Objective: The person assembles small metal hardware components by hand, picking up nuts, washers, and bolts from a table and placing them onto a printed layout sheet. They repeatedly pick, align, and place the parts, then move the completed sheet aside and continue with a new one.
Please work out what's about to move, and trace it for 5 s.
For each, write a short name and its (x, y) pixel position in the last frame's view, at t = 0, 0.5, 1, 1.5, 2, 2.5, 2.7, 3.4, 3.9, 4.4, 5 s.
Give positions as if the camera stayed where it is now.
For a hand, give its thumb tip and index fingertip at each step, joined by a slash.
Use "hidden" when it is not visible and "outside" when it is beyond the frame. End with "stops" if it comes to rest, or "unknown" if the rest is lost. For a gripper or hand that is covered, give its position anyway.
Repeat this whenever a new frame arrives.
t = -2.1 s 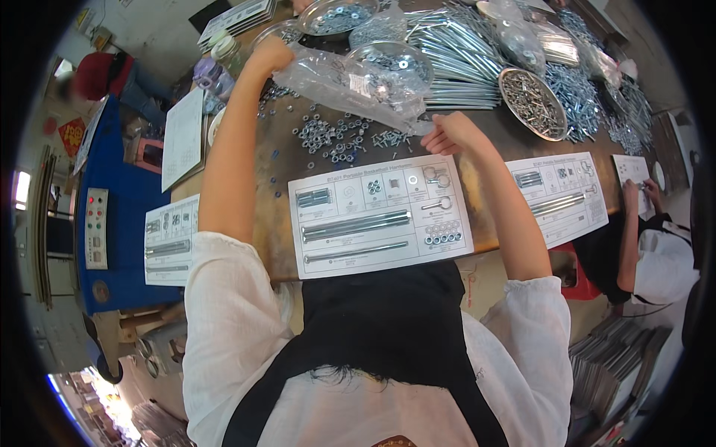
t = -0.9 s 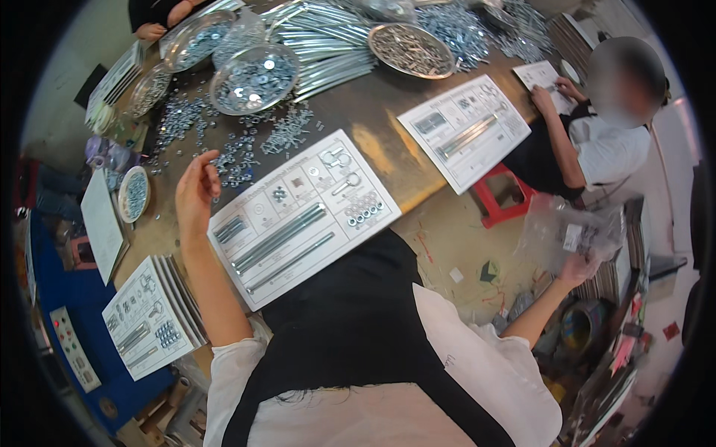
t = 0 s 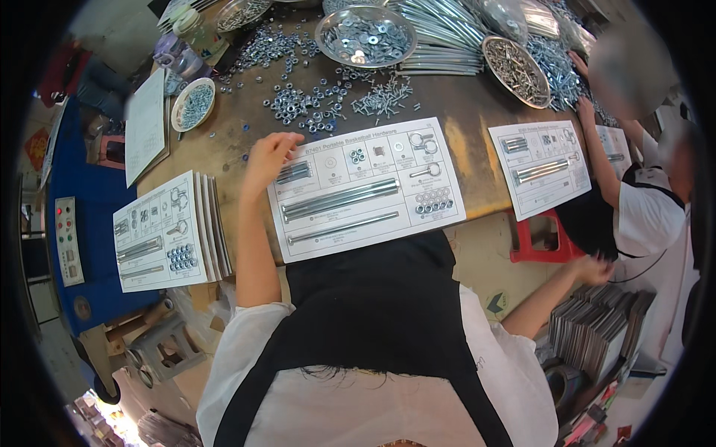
steel hex nut: hidden (325, 126) (355, 114) (431, 170) (435, 191) (434, 194) hidden hidden hidden hidden hidden
steel hex nut: hidden hidden (301, 133) (311, 131) (306, 129) (425, 191) (426, 199) hidden hidden hidden hidden
steel hex nut: hidden hidden hidden hidden hidden hidden hidden hidden hidden (310, 117) (391, 105)
steel hex nut: hidden hidden hidden hidden hidden hidden hidden hidden hidden (288, 128) (312, 120)
left hand: (291, 136)/(299, 140) (303, 129)/(304, 123) (304, 137)/(299, 132) (313, 134)/(309, 124) (308, 132)/(306, 123) (420, 194)/(425, 188) (420, 200)/(425, 195) (301, 118)/(295, 116) (297, 121)/(291, 114) (291, 132)/(289, 122) (311, 132)/(309, 118)
right hand: (608, 261)/(613, 259) (320, 135)/(324, 122) (355, 121)/(358, 110) (437, 173)/(436, 160) (441, 197)/(436, 187) (444, 193)/(438, 186) (445, 193)/(440, 190) (343, 110)/(337, 105) (325, 112)/(322, 106) (315, 121)/(312, 116) (395, 111)/(392, 98)

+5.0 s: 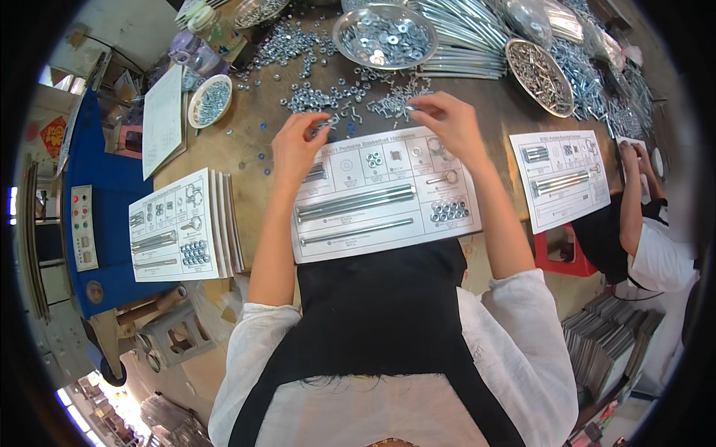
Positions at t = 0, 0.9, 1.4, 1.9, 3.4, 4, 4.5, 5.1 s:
steel hex nut: (411, 108) (452, 198) hidden hidden hidden hidden hidden hidden
steel hex nut: (329, 121) (441, 200) hidden hidden hidden hidden hidden hidden
small steel screws: hidden hidden hidden (415, 108) (422, 107) (403, 158) (395, 155) (395, 155)
left hand: (327, 132)/(326, 118) (432, 204)/(439, 197) (386, 120)/(391, 119) (387, 128)/(392, 124) (406, 118)/(395, 114) (393, 161)/(389, 154) (337, 160)/(334, 157) (318, 170)/(316, 167)
right hand: (414, 115)/(412, 101) (461, 198)/(456, 192) (421, 122)/(420, 117) (416, 111)/(415, 107) (425, 111)/(425, 109) (405, 168)/(410, 159) (400, 101)/(398, 90) (368, 48)/(378, 52)

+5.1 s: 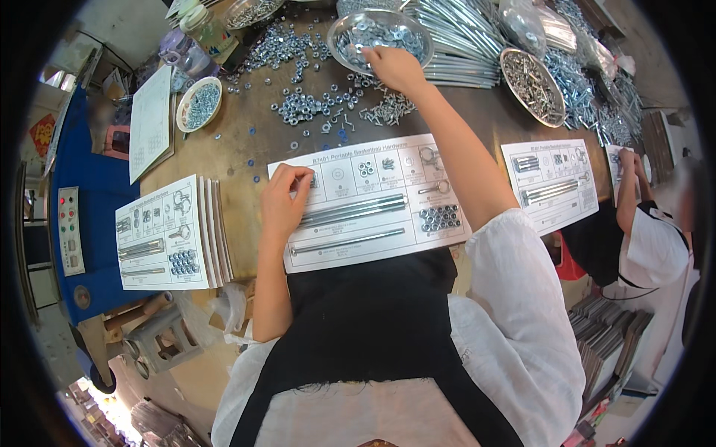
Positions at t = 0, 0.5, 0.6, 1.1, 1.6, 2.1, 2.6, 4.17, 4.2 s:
stack of flat washers: hidden (358, 56) (356, 56) (356, 54) (354, 52) (385, 116) (375, 187) (380, 235) (383, 233)
left hand: (309, 177)/(307, 174) (303, 180)/(303, 176) (300, 181)/(300, 177) (309, 177)/(308, 173) (312, 180)/(312, 176) (337, 181)/(335, 171) (373, 202)/(369, 180) (335, 174)/(331, 160) (337, 174)/(332, 161)
right hand: (363, 53)/(372, 57) (358, 65)/(351, 54) (362, 67)/(351, 56) (356, 68)/(351, 55) (354, 65)/(353, 49) (394, 103)/(380, 100) (380, 176)/(354, 173) (368, 251)/(355, 237) (369, 249)/(357, 234)

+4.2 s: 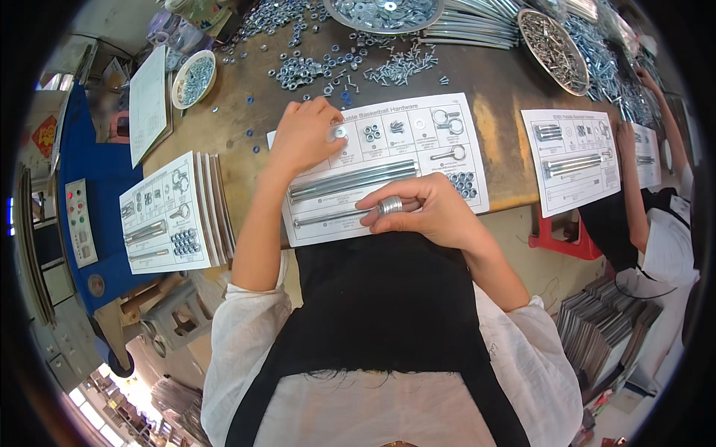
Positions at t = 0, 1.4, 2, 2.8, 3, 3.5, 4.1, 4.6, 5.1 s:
printed hardware layout sheet: (378, 168) (378, 168) (378, 168) (377, 167) (363, 168) (206, 194) (165, 220) (167, 221) (170, 215)
stack of flat washers: (390, 206) (413, 176) hidden hidden hidden hidden hidden hidden hidden
left hand: (344, 140)/(337, 126) (342, 154)/(331, 151) (264, 194)/(258, 190) (291, 212)/(288, 204) (280, 226)/(277, 217) (163, 251)/(162, 240) (126, 248)/(127, 235) (128, 246)/(130, 234) (132, 240)/(134, 226)
right hand: (375, 224)/(362, 207) (402, 181)/(388, 170) (493, 139)/(490, 126) (482, 127)/(480, 140) (479, 109)/(483, 125) (298, 94)/(304, 101) (202, 182)/(208, 186) stops

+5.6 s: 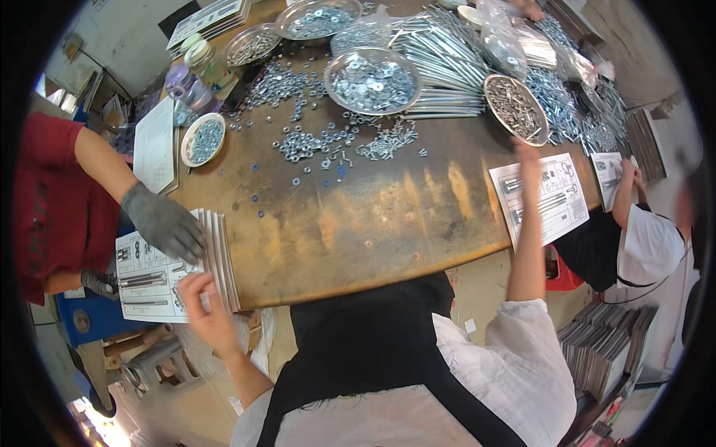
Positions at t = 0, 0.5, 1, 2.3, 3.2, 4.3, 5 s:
printed hardware layout sheet: (543, 199) (541, 211) (471, 216) (361, 225) stops
stack of flat washers: hidden hidden hidden (395, 227) (382, 261) (378, 233) (369, 241)
left hand: (209, 285)/(208, 279) (504, 229)/(506, 222) (405, 248)/(413, 238) (391, 238)/(388, 221) (372, 264)/(373, 247) (368, 245)/(370, 219) (332, 211)/(321, 201)
right hand: (519, 145)/(513, 137) (596, 217)/(594, 212) (550, 229)/(547, 217) (399, 202)/(374, 191) (381, 267)/(374, 245) (374, 243)/(367, 223) (367, 250)/(359, 236)

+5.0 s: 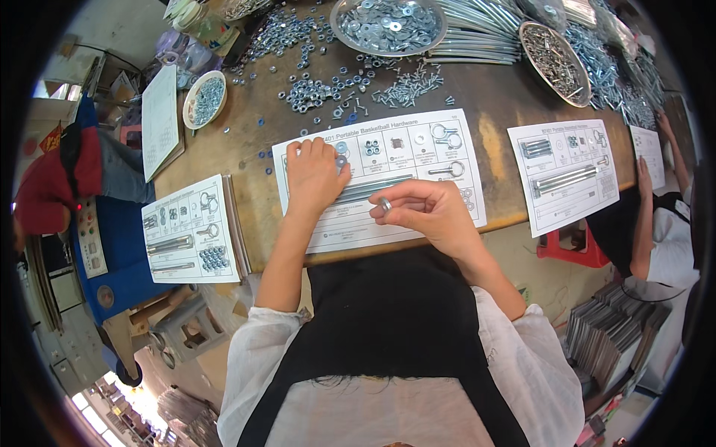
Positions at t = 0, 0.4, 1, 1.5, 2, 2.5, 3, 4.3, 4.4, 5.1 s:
stack of flat washers: (383, 206) (399, 199) hidden hidden hidden hidden hidden hidden hidden hidden
long steel bolt: hidden hidden hidden (406, 110) (348, 222) (356, 222) stops
small steel screws: hidden hidden hidden hidden hidden hidden hidden (426, 101) (426, 100) (416, 156)
left hand: (345, 165)/(333, 155) (341, 173)/(338, 173) (338, 190)/(337, 186) (306, 194)/(306, 187) (308, 237)/(304, 227) (300, 237)/(298, 225) (374, 109)/(361, 107) (341, 115)/(335, 113) (353, 113)/(347, 111) (403, 149)/(401, 147)
right hand: (381, 216)/(372, 198) (397, 208)/(388, 193) (459, 51)/(462, 47) (430, 124)/(426, 113) (352, 222)/(350, 217) (415, 217)/(414, 209) (389, 106)/(398, 100) (427, 103)/(426, 101) (427, 102)/(427, 98) (418, 158)/(419, 154)

